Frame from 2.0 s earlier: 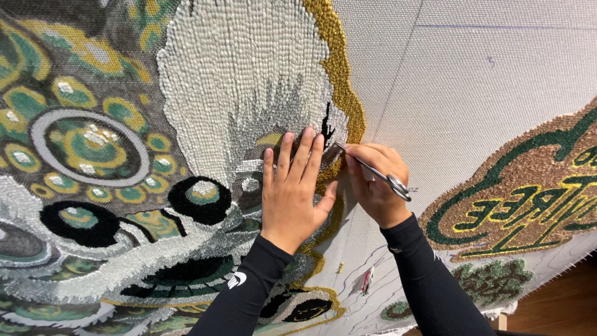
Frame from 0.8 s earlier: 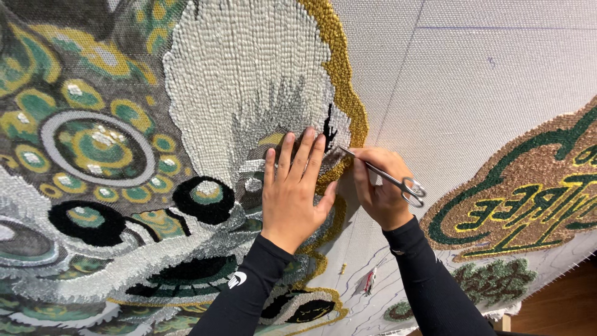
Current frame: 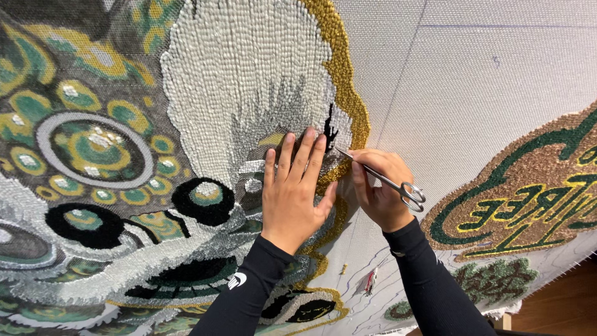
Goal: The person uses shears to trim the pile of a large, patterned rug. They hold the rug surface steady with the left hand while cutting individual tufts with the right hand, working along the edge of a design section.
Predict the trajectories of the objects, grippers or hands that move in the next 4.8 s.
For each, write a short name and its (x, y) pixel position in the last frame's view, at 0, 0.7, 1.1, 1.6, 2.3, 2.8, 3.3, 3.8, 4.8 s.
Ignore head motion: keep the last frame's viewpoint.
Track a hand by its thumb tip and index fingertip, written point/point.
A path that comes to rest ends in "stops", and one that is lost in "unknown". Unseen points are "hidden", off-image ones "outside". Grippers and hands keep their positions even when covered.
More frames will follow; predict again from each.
right hand: (353, 161)/(357, 157) (350, 157)/(353, 154) (351, 159)/(353, 153) (346, 156)/(348, 152) (345, 154)/(346, 150) (350, 157)/(352, 152) (349, 156)/(351, 150) (350, 157)/(352, 152) (357, 159)/(361, 152)

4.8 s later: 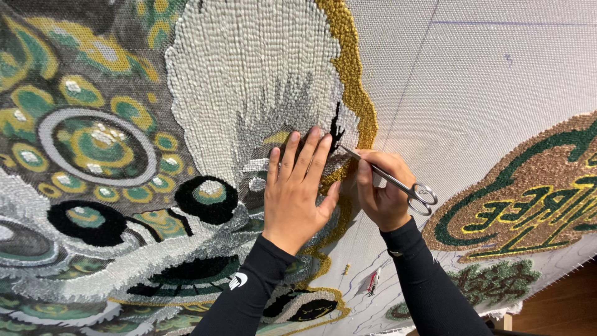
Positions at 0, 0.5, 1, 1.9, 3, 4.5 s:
small silver scissors: (388, 177) (387, 174) (387, 175) (386, 171) (378, 169) (386, 172)
left hand: (337, 183)/(327, 138) (337, 184)/(326, 138) (336, 186)/(333, 142) (336, 187)/(337, 148) (336, 183)/(328, 140) (335, 184)/(329, 139)

